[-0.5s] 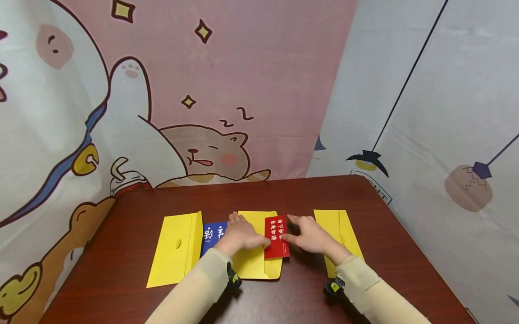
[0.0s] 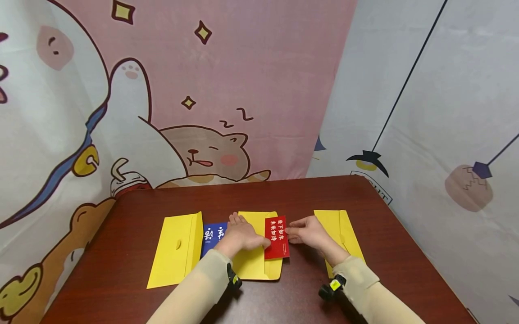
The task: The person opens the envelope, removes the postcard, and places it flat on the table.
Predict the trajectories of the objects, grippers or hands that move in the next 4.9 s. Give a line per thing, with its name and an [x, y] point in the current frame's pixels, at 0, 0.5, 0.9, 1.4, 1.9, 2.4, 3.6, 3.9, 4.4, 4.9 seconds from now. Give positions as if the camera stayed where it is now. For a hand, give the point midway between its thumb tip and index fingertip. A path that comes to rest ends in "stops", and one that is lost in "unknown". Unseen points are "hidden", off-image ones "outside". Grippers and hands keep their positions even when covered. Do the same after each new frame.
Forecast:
red postcard: [274, 238] [272, 239] [273, 238] [272, 239] [277, 239] [285, 237] [299, 233] [301, 234] [300, 238] [298, 239]
right hand: [292, 228] [288, 232] [289, 231] [289, 231] [295, 230] [303, 230] [316, 227] [318, 227] [317, 233] [316, 234]

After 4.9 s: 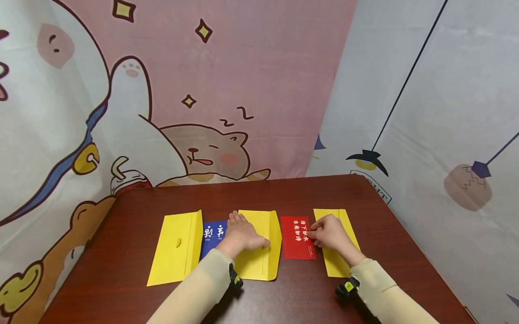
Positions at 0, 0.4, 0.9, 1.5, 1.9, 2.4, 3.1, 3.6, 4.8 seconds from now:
yellow envelope: [334, 252] [334, 252] [334, 252] [334, 252] [343, 244] stops
left hand: [261, 228] [261, 226] [297, 224] [340, 243] [340, 247] [340, 247] [340, 247] [340, 247] [354, 238]
right hand: [315, 233] [324, 226] [344, 233] [347, 242] [348, 246] [354, 243] [371, 246] stops

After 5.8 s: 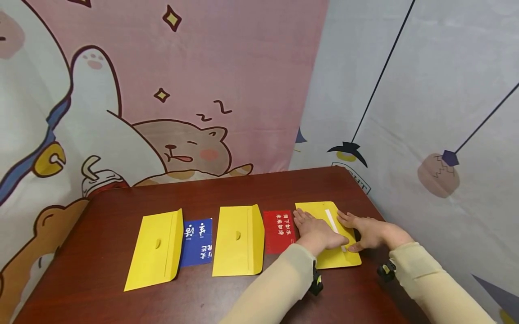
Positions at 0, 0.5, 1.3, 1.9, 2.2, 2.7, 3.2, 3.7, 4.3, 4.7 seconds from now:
white postcard: [333, 224] [333, 224] [331, 218] [330, 219] [334, 227] [340, 230] stops
right hand: [348, 235] [344, 231] [340, 231] [339, 232] [341, 233] [351, 234] [354, 234] [354, 225] [357, 216] [354, 220]

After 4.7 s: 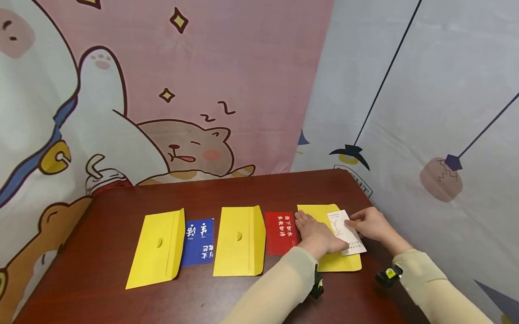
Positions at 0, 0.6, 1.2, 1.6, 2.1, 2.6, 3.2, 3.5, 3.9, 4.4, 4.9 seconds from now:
white postcard: [345, 232] [346, 232] [350, 233] [353, 231] [360, 228] [369, 227] [372, 226] [373, 227] [373, 230] [369, 233] [367, 234]
right hand: [355, 222] [356, 225] [362, 224] [366, 222] [374, 219] [385, 217] [390, 217] [390, 218] [389, 221] [385, 226] [383, 229]

